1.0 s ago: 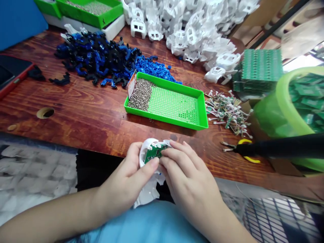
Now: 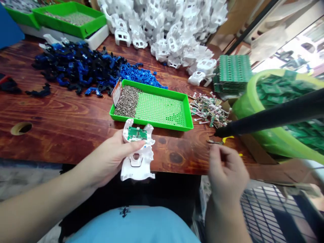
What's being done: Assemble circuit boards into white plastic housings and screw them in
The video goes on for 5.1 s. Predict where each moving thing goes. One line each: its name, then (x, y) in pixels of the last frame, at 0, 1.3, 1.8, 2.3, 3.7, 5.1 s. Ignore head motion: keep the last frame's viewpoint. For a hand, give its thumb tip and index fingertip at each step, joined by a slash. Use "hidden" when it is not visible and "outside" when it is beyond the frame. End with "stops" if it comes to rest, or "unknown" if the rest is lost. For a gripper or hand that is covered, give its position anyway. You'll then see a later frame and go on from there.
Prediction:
green rectangular circuit board: (137, 134) (145, 137) stops
black plastic bracket: hidden hidden (33, 85) (120, 193) (122, 200) (130, 201)
small circuit board with red and white cable: hidden hidden hidden (186, 193) (148, 209) (171, 175)
left hand: (147, 140)/(145, 134) (70, 90)/(72, 83) (43, 85)/(45, 78) (122, 211)/(155, 218) (125, 204)/(146, 203) (119, 208)/(135, 169)

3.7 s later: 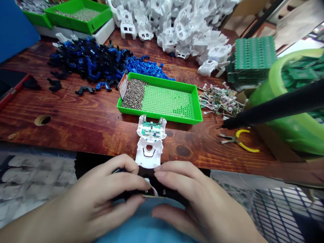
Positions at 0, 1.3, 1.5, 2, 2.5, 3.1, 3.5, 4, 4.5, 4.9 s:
black plastic bracket: (129, 186) (137, 187) (142, 188) (140, 187) (145, 185) (150, 188) (149, 187) (147, 194) (145, 201) (143, 204)
small circuit board with red and white cable: (154, 196) (177, 165) (147, 176) (148, 184) (151, 187) (153, 185) (152, 181) (151, 197) (146, 209) (146, 211)
left hand: (132, 190)/(152, 190) (127, 194)/(142, 158) (143, 192)/(142, 177) (146, 189)/(157, 183) (151, 193)/(163, 186) (157, 190)/(160, 185) (157, 182)/(161, 175) (138, 203)/(146, 190) (133, 208)/(148, 202) (128, 221)/(150, 223)
right hand: (159, 216)/(154, 175) (185, 180)/(181, 167) (167, 185)/(152, 180) (170, 192)/(151, 191) (170, 193)/(154, 191) (163, 205)/(155, 185) (157, 199)/(156, 179) (164, 206)/(166, 191) (160, 203)/(157, 202) (160, 202)/(156, 204)

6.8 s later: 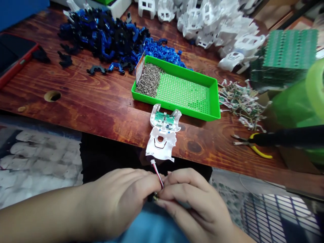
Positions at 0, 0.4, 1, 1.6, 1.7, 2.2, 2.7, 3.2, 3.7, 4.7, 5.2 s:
green rectangular circuit board: (165, 120) (165, 120) (165, 120) (165, 120) (165, 120) (165, 120) (165, 120) (165, 120) (164, 119) (168, 121) (170, 124)
black plastic bracket: (152, 196) (154, 197) (157, 190) (172, 163) (182, 166) (209, 138) (207, 138) (205, 137) (206, 138) (202, 138) (203, 138)
small circuit board with red and white cable: (157, 196) (159, 198) (162, 194) (176, 158) (184, 157) (213, 132) (212, 132) (210, 132) (211, 133) (207, 133) (207, 133)
small blue plastic insert: hidden hidden hidden hidden hidden hidden hidden (171, 137) (163, 141) hidden hidden
left hand: (145, 191)/(163, 189) (145, 192)/(164, 191) (142, 194)/(158, 176) (178, 166)/(179, 140) (181, 161)/(182, 132) (167, 42)/(167, 38) (173, 38)/(174, 32) (166, 142)/(175, 130) (167, 145)/(165, 138) (161, 136)/(164, 137) (163, 137)/(165, 138)
right hand: (163, 200)/(158, 199) (162, 200)/(160, 197) (169, 206)/(180, 175) (181, 177)/(190, 159) (188, 172)/(202, 155) (205, 145)/(221, 133) unknown

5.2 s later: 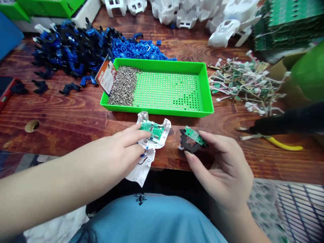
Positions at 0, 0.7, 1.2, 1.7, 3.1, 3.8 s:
white plastic housing: (149, 148) (148, 147) (148, 145) (151, 147) (141, 176) (132, 171)
green rectangular circuit board: (152, 131) (154, 131) (152, 129) (153, 129) (141, 148) (134, 146)
black plastic bracket: (190, 143) (190, 143) (191, 143) (200, 145) (151, 171) (139, 190)
small circuit board with red and white cable: (195, 136) (195, 136) (196, 136) (205, 138) (157, 161) (139, 179)
small blue plastic insert: hidden hidden (145, 152) (146, 155) (139, 184) hidden
left hand: (140, 152)/(148, 149) (139, 152)/(147, 154) (142, 151)/(146, 153) (143, 153)/(149, 154) (149, 194)/(145, 149) (132, 211)/(137, 148)
right hand: (187, 154)/(201, 131) (188, 154)/(201, 130) (188, 154)/(202, 131) (193, 158)/(213, 135) (157, 179)/(152, 166) (155, 199)/(139, 173)

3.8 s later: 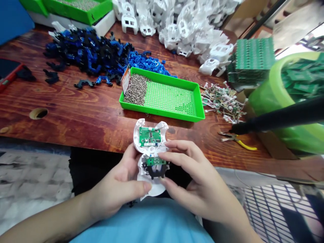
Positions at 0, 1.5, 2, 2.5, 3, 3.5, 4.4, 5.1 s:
white plastic housing: (151, 154) (151, 156) (154, 159) (157, 160) (156, 159) (154, 156) (152, 153) (156, 156)
green rectangular circuit board: (150, 136) (150, 138) (153, 141) (157, 142) (154, 141) (154, 138) (151, 135) (158, 138)
black plastic bracket: (156, 169) (152, 172) (155, 170) (159, 172) (157, 174) (155, 170) (150, 166) (153, 170)
small circuit board with red and white cable: (156, 161) (152, 166) (157, 166) (160, 167) (157, 169) (155, 165) (151, 161) (153, 165)
left hand: (156, 180)/(154, 137) (156, 167)/(161, 148) (154, 177)/(162, 153) (155, 173)/(171, 157) (154, 183)/(165, 159) (155, 174)/(162, 151) (150, 171)/(156, 145) (154, 166)/(160, 147)
right hand: (167, 177)/(158, 155) (157, 168)/(158, 162) (150, 171)/(151, 154) (150, 177)/(153, 157) (147, 176)/(150, 151) (161, 188)/(156, 182) (150, 183)/(150, 184) (168, 163)/(178, 146)

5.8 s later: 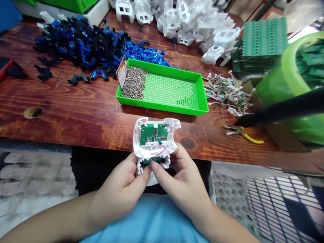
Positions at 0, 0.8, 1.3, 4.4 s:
white plastic housing: (154, 152) (160, 153) (159, 147) (156, 139)
green rectangular circuit board: (154, 134) (160, 135) (160, 129) (155, 121)
black plastic bracket: (153, 163) (159, 168) (157, 156) (156, 147)
small circuit board with red and white cable: (153, 160) (160, 164) (157, 152) (156, 143)
black electric screwdriver: (283, 111) (283, 111) outside outside
left hand: (159, 163)/(158, 140) (161, 170)/(166, 151) (169, 163)/(174, 149) (171, 147)/(169, 136)
right hand: (156, 162)/(155, 150) (158, 171)/(162, 150) (316, 74)/outside outside/(233, 17)

